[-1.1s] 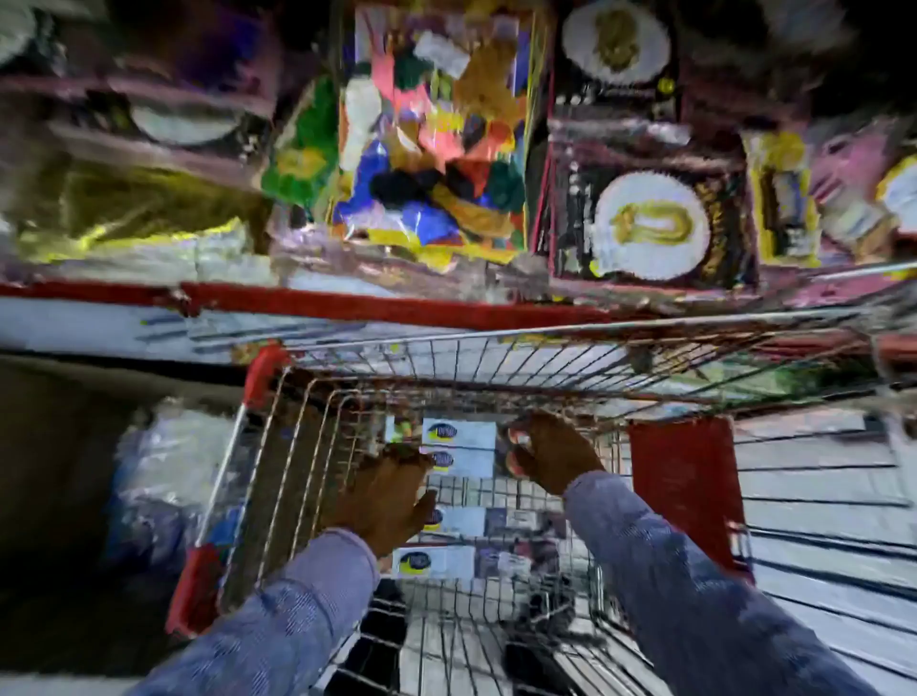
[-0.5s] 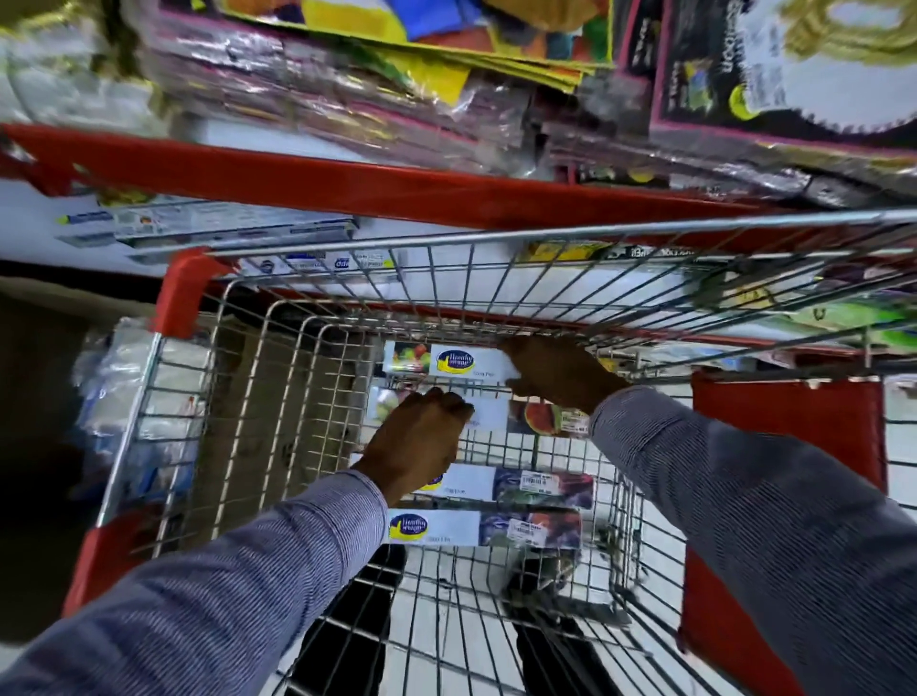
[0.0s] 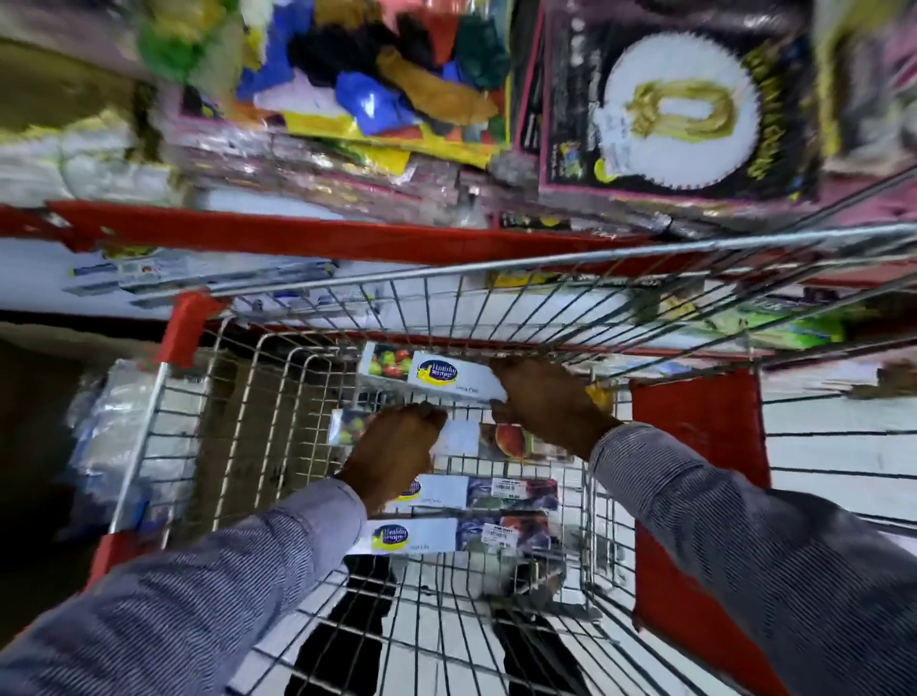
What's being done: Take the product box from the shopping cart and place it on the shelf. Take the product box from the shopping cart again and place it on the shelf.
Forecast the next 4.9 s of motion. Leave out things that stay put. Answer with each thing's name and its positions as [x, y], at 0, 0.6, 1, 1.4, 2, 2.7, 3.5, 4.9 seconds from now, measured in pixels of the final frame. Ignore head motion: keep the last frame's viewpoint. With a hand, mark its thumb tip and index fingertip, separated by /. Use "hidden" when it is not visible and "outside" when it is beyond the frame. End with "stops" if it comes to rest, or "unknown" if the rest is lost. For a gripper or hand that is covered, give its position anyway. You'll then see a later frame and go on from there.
light blue cling film box with purple end: [451, 492] [451, 492] [451, 492] [451, 492] [451, 492] [451, 492] [451, 492] [475, 365]
light blue cling film box with purple end: [441, 535] [441, 535] [441, 535] [441, 535] [441, 535] [441, 535] [441, 535] [420, 498]

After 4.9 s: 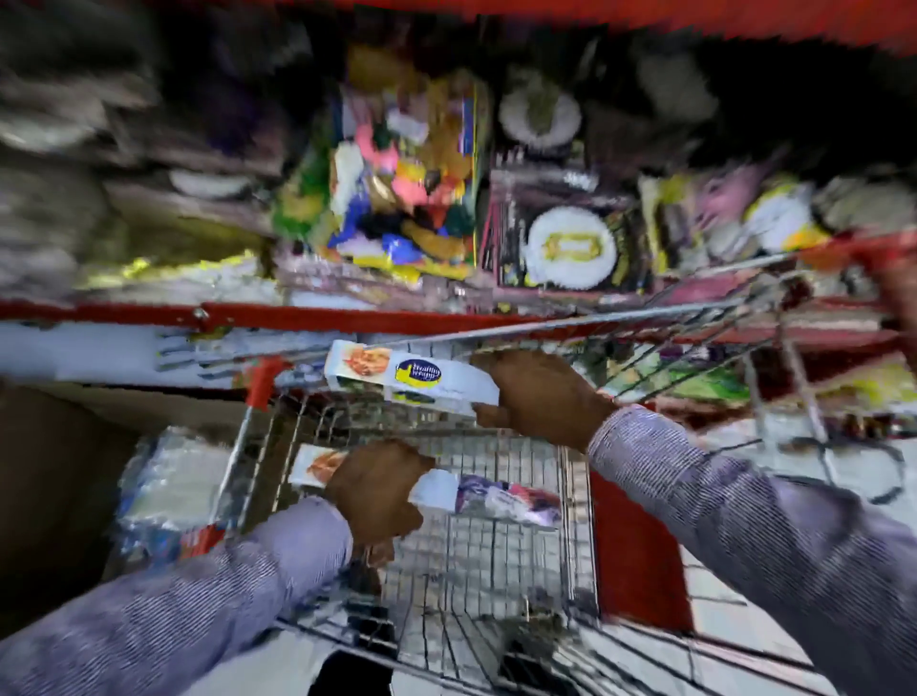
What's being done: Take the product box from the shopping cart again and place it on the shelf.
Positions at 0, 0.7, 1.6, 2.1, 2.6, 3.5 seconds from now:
light blue cling film box with purple end: [458, 387] outside outside outside stops
light blue cling film box with purple end: [427, 488] hidden outside outside outside outside
left hand: [419, 514]/[428, 473] outside outside outside outside outside
right hand: [472, 409]/[473, 366] outside outside outside outside outside

